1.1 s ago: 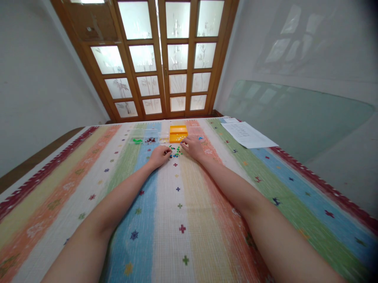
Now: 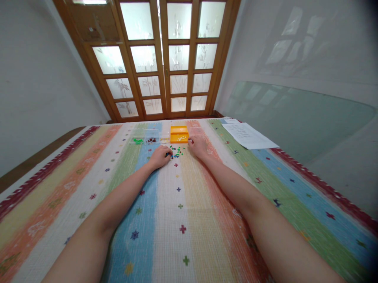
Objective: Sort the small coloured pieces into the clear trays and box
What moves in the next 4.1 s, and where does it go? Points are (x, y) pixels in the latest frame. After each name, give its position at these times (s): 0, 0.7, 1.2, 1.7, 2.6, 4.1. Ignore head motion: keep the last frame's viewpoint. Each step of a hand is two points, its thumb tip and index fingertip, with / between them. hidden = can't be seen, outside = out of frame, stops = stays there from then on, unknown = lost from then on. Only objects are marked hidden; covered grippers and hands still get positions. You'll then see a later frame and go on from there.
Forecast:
small blue piece: hidden hidden hidden hidden (176, 152) (194, 140)
right hand: (190, 141)/(189, 141) (189, 142)/(187, 142) (183, 147)/(181, 147) (176, 154)/(174, 154) (176, 155)/(175, 155) (195, 140)/(195, 141)

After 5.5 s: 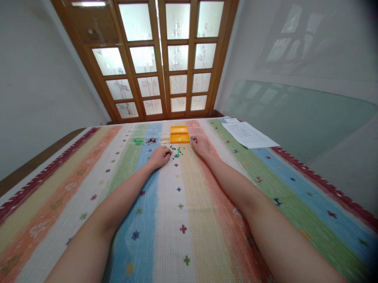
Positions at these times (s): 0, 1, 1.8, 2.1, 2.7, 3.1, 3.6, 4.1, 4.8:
small blue piece: hidden (188, 147) (188, 146) (188, 145) (186, 147) (181, 146) (192, 139) hidden hidden
right hand: (194, 141)/(193, 141) (193, 140)/(193, 141) (184, 149)/(182, 150) (191, 146)/(188, 146) (188, 147)/(186, 148) (183, 149)/(180, 149) (195, 139)/(191, 138) (191, 141)/(188, 140) (185, 144)/(183, 146)

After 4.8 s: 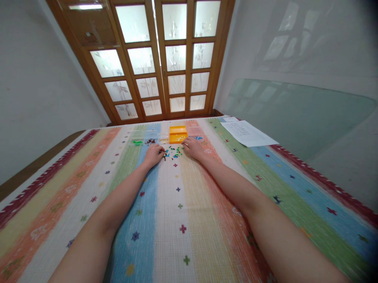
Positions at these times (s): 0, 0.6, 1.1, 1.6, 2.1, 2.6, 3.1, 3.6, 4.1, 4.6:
small green piece: (163, 152) (150, 143) (137, 142) hidden hidden hidden hidden hidden hidden hidden
left hand: (164, 153)/(165, 153) (150, 145)/(151, 145) (138, 140)/(138, 141) unknown

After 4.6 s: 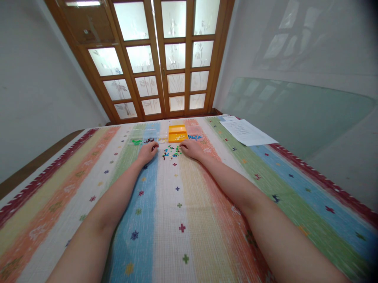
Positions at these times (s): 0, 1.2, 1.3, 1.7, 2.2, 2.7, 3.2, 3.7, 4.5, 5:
left hand: (156, 149)/(159, 148) (157, 149)/(160, 147) (158, 150)/(160, 148) (157, 149)/(160, 148) (157, 149)/(161, 146) (153, 146)/(157, 144) (153, 147)/(158, 146) (151, 145)/(153, 139) (155, 147)/(158, 145) (164, 160)/(167, 158)

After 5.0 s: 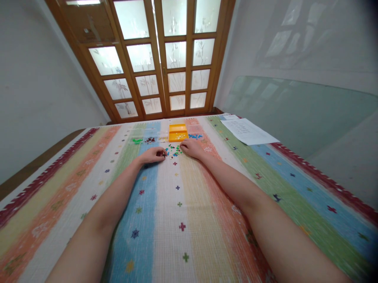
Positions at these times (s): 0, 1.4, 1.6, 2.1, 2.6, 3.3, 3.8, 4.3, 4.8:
small dark red piece: (165, 155) (152, 141) (152, 140) hidden hidden hidden hidden hidden hidden
small blue piece: hidden hidden hidden hidden hidden hidden (175, 152) (192, 135) hidden
left hand: (164, 159)/(167, 157) (154, 143)/(154, 143) (152, 141)/(153, 142) (148, 141)/(149, 137) (153, 144)/(155, 140) (164, 150)/(167, 150) (170, 155)/(174, 153) (171, 155)/(175, 154) (169, 153)/(175, 151)
right hand: (182, 147)/(181, 149) (182, 147)/(181, 149) (182, 147)/(181, 149) (181, 146)/(180, 148) (181, 146)/(180, 148) (179, 152)/(180, 155) (177, 153)/(176, 155) (194, 135)/(191, 135) (201, 134)/(197, 131)

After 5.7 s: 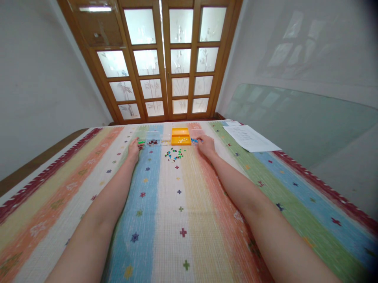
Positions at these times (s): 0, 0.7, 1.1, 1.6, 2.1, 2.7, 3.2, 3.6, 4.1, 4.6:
small white piece: hidden hidden hidden hidden hidden (173, 158) (178, 150) (184, 143) (188, 139) hidden
left hand: (137, 141)/(139, 138) (164, 154)/(167, 154) (165, 155)/(167, 156) (167, 155)/(168, 155) (173, 162)/(173, 162) (168, 155)/(169, 155) stops
right hand: (199, 140)/(196, 139) (194, 142)/(191, 142) (192, 143)/(189, 143) (180, 153)/(176, 154) (180, 154)/(178, 155) (174, 162)/(173, 162) (180, 152)/(178, 152) (185, 145)/(184, 146) (190, 143)/(187, 139) (191, 143)/(187, 140)

